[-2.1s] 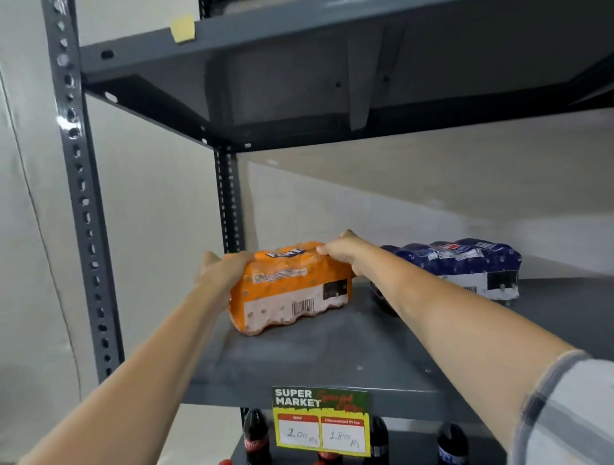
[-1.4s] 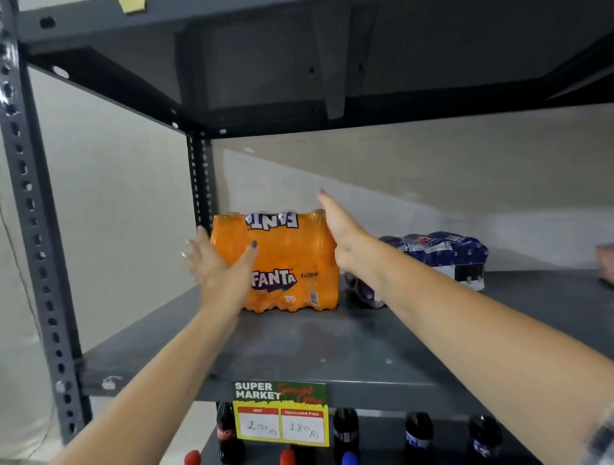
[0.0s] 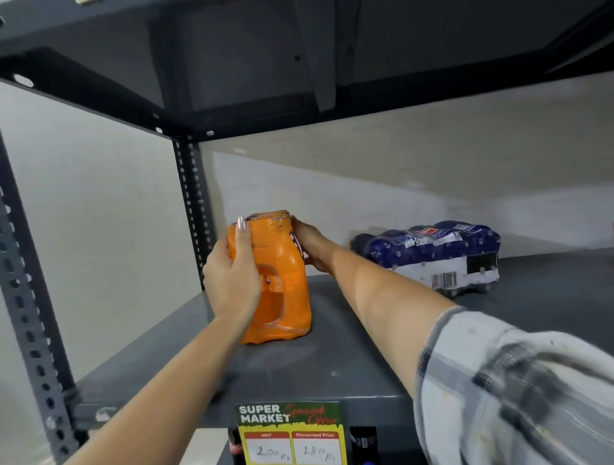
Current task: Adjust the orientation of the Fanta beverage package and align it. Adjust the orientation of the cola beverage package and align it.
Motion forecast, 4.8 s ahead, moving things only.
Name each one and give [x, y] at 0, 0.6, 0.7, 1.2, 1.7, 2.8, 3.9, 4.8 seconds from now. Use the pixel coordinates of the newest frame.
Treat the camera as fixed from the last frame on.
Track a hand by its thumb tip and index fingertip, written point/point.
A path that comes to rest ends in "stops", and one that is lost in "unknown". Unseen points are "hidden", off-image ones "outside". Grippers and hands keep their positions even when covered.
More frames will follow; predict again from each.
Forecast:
orange Fanta bottle pack: [273, 278] [269, 263] [270, 264] [272, 267] [280, 288] [271, 294] stops
blue Thums Up cola pack: [429, 259] [429, 259] [429, 259] [429, 259] [429, 259] [429, 259] [489, 253] [512, 264]
left hand: [237, 221]/[256, 250] [208, 230]/[218, 244] [193, 236]/[208, 248] [236, 235]/[225, 244] [223, 248]/[227, 255] [472, 182]/[430, 149] [473, 275]/[396, 215] [441, 196]/[480, 213]
right hand: [290, 216]/[272, 236] [297, 258]/[334, 227] [302, 254]/[332, 226] [311, 277]/[333, 248] [324, 310]/[352, 255] [484, 208]/[493, 226] [545, 256]/[538, 233] [576, 206]/[574, 228]

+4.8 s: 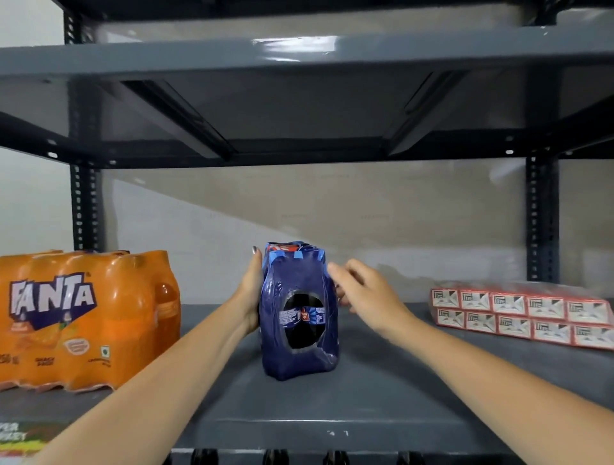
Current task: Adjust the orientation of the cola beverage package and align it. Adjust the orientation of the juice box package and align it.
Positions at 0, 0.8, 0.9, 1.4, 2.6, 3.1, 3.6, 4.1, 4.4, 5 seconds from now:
blue Thums Up cola pack: [299, 310] [289, 304] [290, 300] [289, 293] [281, 313] [265, 314] stops
red Maaza juice box pack: [522, 314] [522, 314] [522, 314] [522, 314] [522, 314] [522, 314] [489, 321] [451, 297] [453, 310] [461, 315]
left hand: [255, 246]/[293, 263] [256, 264]/[270, 274] [236, 262]/[254, 278] [213, 277]/[221, 284] [211, 289]/[189, 276] [420, 365]/[426, 308] [471, 270]/[428, 285] [443, 298]/[399, 250] [448, 329]/[408, 276] [487, 274]/[492, 290]
right hand: [325, 267]/[334, 284] [319, 243]/[315, 255] [325, 244]/[332, 258] [321, 245]/[351, 241] [316, 301]/[343, 274] [556, 241]/[554, 243] [548, 296]/[553, 307] [519, 282]/[511, 262] [557, 315]/[518, 266] [554, 280]/[557, 291]

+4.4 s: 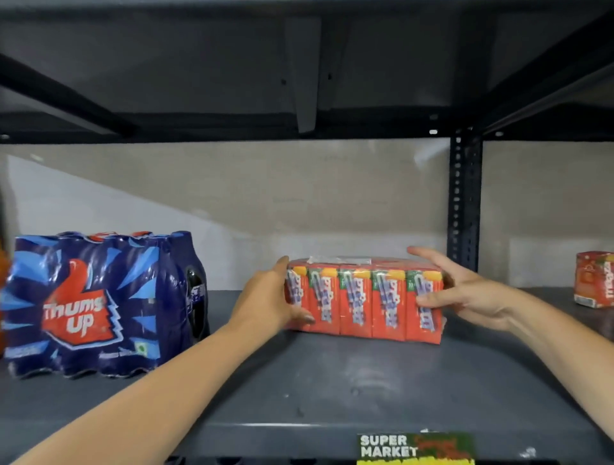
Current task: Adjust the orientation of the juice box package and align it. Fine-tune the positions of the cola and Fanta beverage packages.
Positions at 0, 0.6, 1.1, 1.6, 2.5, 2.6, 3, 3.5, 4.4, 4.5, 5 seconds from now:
red Maaza juice box pack: [363, 299] [361, 308] [347, 316] [330, 306] [336, 295] [337, 299] [348, 319] [351, 327] [350, 330] [350, 330] [369, 328]
left hand: [315, 322]/[291, 264] [347, 264]/[364, 280] [370, 292]/[345, 274] [318, 294]/[278, 250] [268, 252]/[288, 282] [268, 254]/[285, 282] [265, 267]/[275, 290] [259, 275]/[257, 309] [257, 275]/[250, 314] [257, 275]/[250, 314] [45, 318]/[72, 285]
right hand: [417, 309]/[401, 255] [417, 271]/[416, 283] [374, 233]/[369, 255] [354, 251]/[360, 262] [368, 256]/[379, 272] [372, 259]/[377, 277] [400, 274]/[411, 291] [421, 276]/[427, 304] [429, 278]/[432, 307] [427, 278]/[430, 307] [415, 295]/[406, 277]

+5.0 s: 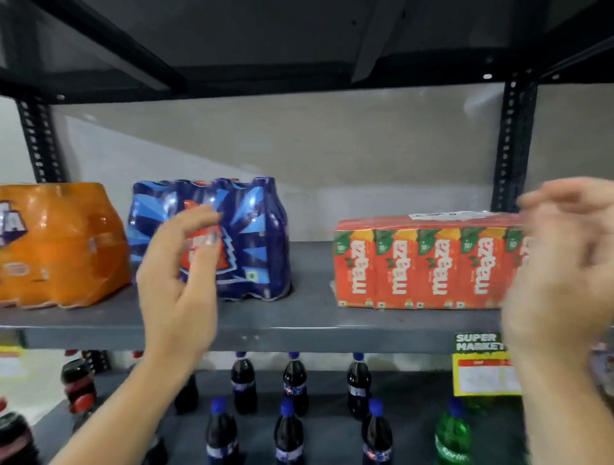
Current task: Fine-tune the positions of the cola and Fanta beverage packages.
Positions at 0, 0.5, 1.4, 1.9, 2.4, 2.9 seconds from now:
orange Fanta bottle pack: [53, 244] [53, 244] [53, 244] [67, 247] [98, 246] [106, 246]
blue Thums Up cola pack: [213, 239] [210, 241] [233, 245] stops
left hand: [209, 236]/[220, 212] [161, 241]/[159, 231] [89, 247]/[94, 219] outside outside outside
right hand: [535, 204]/[525, 190] [248, 271]/[281, 245] [267, 263]/[292, 235] outside/[82, 239] [77, 275]/[121, 244] [83, 275]/[128, 244]

